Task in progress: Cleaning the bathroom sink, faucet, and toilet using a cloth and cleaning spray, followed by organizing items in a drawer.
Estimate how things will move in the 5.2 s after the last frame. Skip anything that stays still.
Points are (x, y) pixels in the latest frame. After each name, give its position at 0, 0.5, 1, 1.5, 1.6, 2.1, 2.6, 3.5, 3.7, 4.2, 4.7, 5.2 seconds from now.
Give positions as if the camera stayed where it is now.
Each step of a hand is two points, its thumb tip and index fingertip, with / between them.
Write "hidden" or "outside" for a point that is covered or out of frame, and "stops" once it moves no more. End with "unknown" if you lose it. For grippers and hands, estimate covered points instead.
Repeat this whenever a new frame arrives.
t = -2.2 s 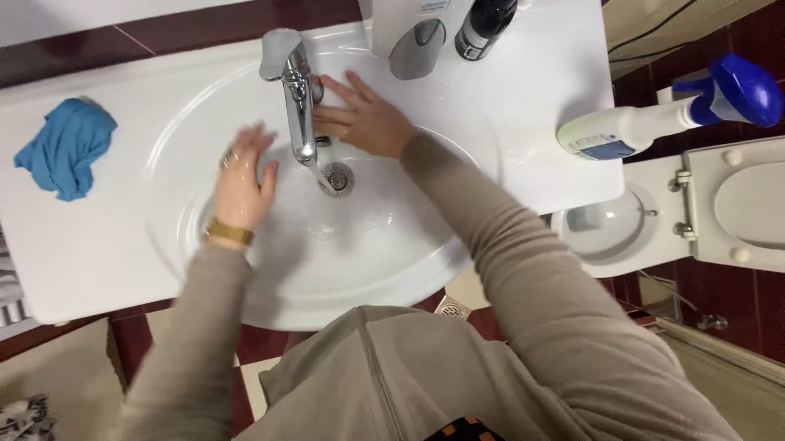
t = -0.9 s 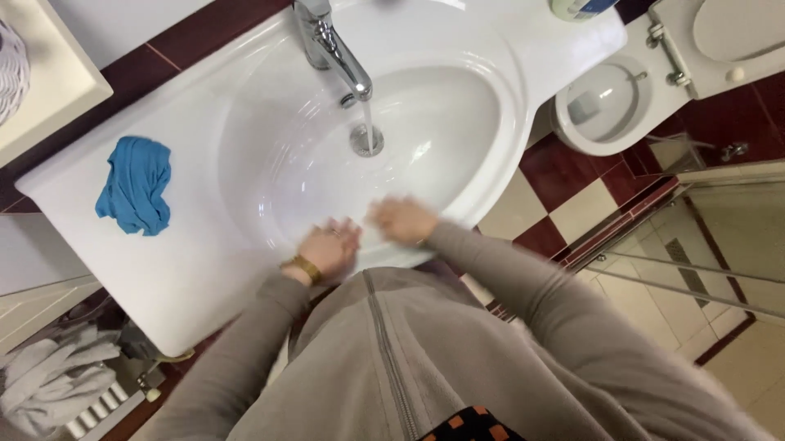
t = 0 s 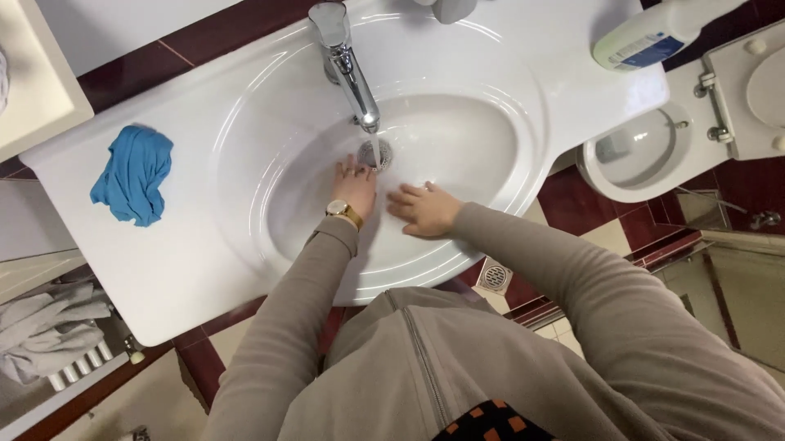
blue cleaning cloth: (134, 174) (134, 174) (134, 174) (134, 174) (134, 174) (134, 174) (134, 174) (134, 174) (158, 156) (332, 218) (359, 167) (329, 84)
round metal drain strainer: (375, 154) (368, 158) (349, 177) (342, 189) (337, 184) (325, 193) (359, 168) (373, 161) stops
left hand: (374, 192)/(371, 171) (360, 168)/(351, 158) (349, 173)/(340, 176) (335, 190)/(330, 190) (328, 186)/(324, 187) (313, 197)/(311, 198) (352, 167)/(349, 165) (219, 166)/(206, 153) (173, 166)/(137, 153) (301, 232)/(302, 214) (314, 196)/(298, 171) (317, 107)/(286, 110)
right hand: (403, 233)/(388, 210) (382, 198)/(392, 151) (395, 213)/(382, 184) (362, 205)/(360, 162) (375, 208)/(372, 169) (434, 187)/(423, 167) (378, 116)/(367, 116) (392, 192)/(389, 191) (362, 213)/(359, 215) (355, 188)/(362, 179) (412, 144)/(422, 129) (372, 44)/(371, 33)

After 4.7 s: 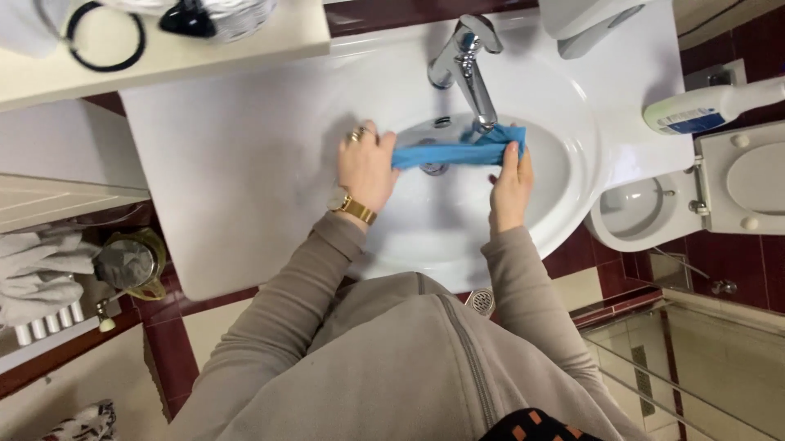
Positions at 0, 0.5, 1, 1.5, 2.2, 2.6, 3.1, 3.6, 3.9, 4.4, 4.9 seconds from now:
blue cleaning cloth: (456, 151) (443, 72) (454, 53) (459, 52) (458, 61) (462, 100) (464, 147) (474, 147) (526, 13) (463, 4) (483, 27)
left hand: (394, 172)/(389, 144) (412, 92)/(383, 88) (423, 32)/(426, 37) (421, 58)/(414, 42) (454, 90)/(432, 58) (440, 110)/(461, 116) (462, 160)/(454, 140) (483, 42)/(475, 43) (473, 21)/(469, 35) (480, 29)/(471, 22) (470, 24)/(469, 33)
right hand: (513, 139)/(515, 130) (499, 46)/(489, 38) (469, 93)/(458, 90) (474, 53)/(461, 73) (464, 95)/(468, 62) (466, 119)/(464, 82) (471, 130)/(457, 135) (468, 109)/(455, 115) (512, 31)/outside outside (486, 17)/(465, 23)

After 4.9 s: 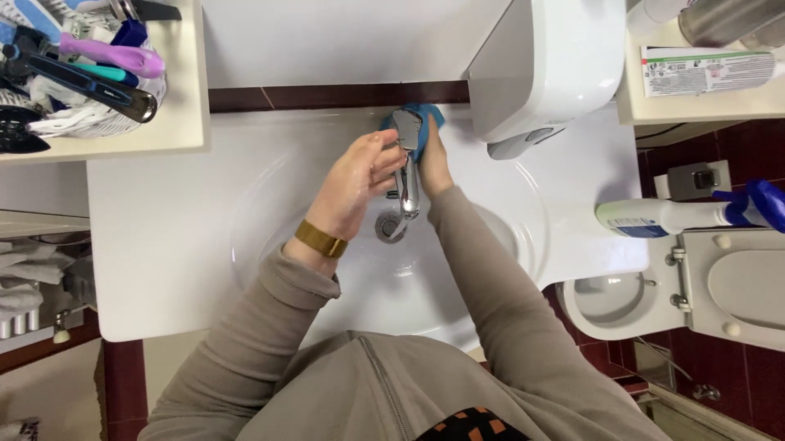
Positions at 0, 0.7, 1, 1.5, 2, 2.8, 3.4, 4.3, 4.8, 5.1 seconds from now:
blue cleaning cloth: (423, 123) (429, 202) (374, 232) (396, 121) (390, 135) (353, 137) (257, 279) (368, 283) (436, 144) (518, 187)
left hand: (375, 133)/(392, 133) (381, 221)/(382, 212) (370, 205)/(392, 214) (390, 89)/(395, 120) (383, 114)/(387, 133) (381, 175)/(387, 146) (269, 321)/(288, 300) (373, 261)/(384, 254) (429, 291)/(434, 286) (452, 292)/(450, 290)
right hand: (425, 115)/(415, 113) (416, 202)/(438, 184) (355, 261)/(388, 211) (408, 289)/(434, 243) (416, 278)/(425, 245) (396, 289)/(405, 260) (369, 317)/(376, 289) (386, 269)/(383, 256) (421, 174)/(421, 140) (495, 225)/(501, 191)

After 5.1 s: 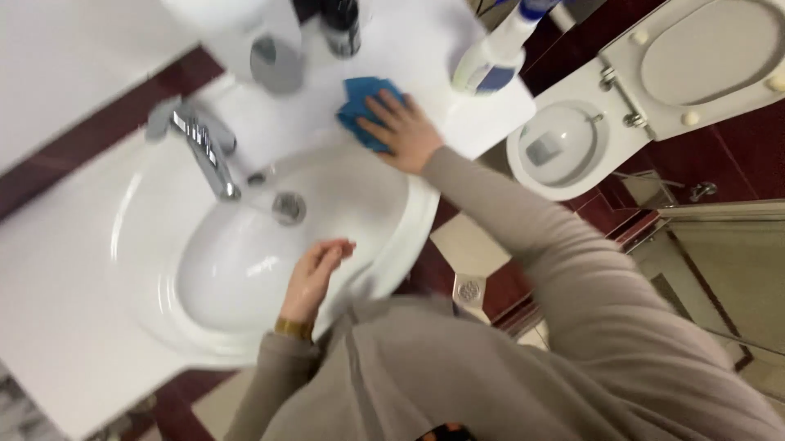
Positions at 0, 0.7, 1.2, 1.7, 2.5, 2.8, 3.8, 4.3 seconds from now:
blue cleaning cloth: (369, 110) (272, 311) (344, 220) (310, 164) (190, 167) (146, 226) (212, 283) (236, 275)
left hand: (337, 249)/(346, 245) (179, 327)/(196, 320) (139, 348)/(160, 344) (124, 355)/(147, 348) (146, 325)/(168, 315) (114, 351)/(141, 341) (108, 268)/(115, 247) (189, 147)/(172, 108)
right hand: (372, 158)/(356, 124) (287, 336)/(266, 317) (354, 247)/(346, 227) (323, 156)/(327, 156) (202, 178)/(195, 148) (162, 247)/(137, 231) (233, 293)/(219, 268) (280, 290)/(278, 275)

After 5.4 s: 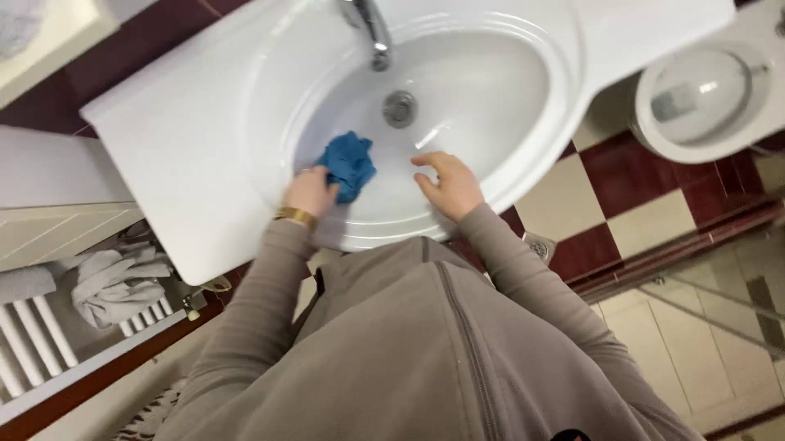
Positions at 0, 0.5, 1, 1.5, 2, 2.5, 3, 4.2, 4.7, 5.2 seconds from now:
blue cleaning cloth: (346, 165) (359, 175) (387, 151) (393, 161) (373, 148) (371, 172) (396, 144) (390, 153) (387, 170) (430, 184)
left hand: (336, 181)/(327, 173) (345, 193)/(336, 174) (391, 117)/(407, 156) (391, 149)/(400, 153) (361, 161)/(372, 170) (377, 180)/(375, 188) (386, 148)/(402, 134) (390, 161)/(403, 145) (376, 177)/(388, 156) (414, 182)/(424, 142)
right hand: (416, 175)/(413, 159) (378, 174)/(380, 154) (363, 193)/(367, 173) (395, 152)/(416, 138) (384, 165)/(353, 161) (397, 162)/(385, 131) (386, 164)/(394, 158) (400, 160)/(400, 143) (384, 185)/(394, 161) (446, 181)/(442, 167)

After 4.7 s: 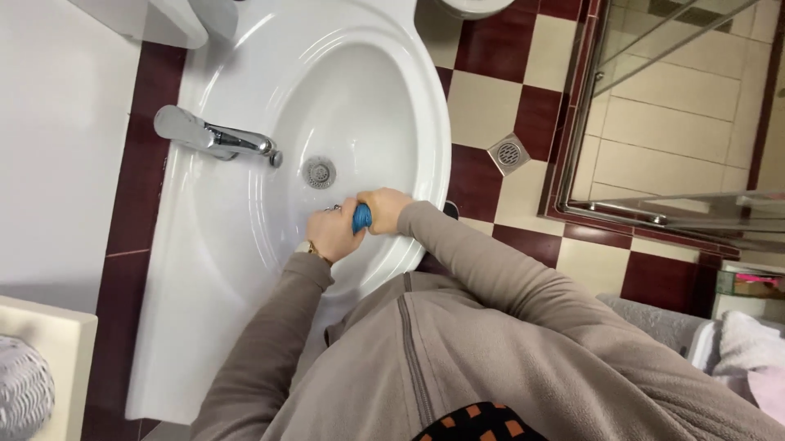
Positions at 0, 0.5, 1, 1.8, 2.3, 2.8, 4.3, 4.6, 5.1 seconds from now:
blue cleaning cloth: (362, 217) (391, 189) (598, 60) outside outside outside outside outside outside
left hand: (361, 230)/(352, 208) (387, 198)/(363, 168) (585, 72)/(578, 33) outside outside outside outside outside/(481, 16) outside
right hand: (371, 229)/(358, 207) (404, 175)/(392, 170) (613, 44)/(621, 41) outside outside outside outside outside (530, 2)/outside

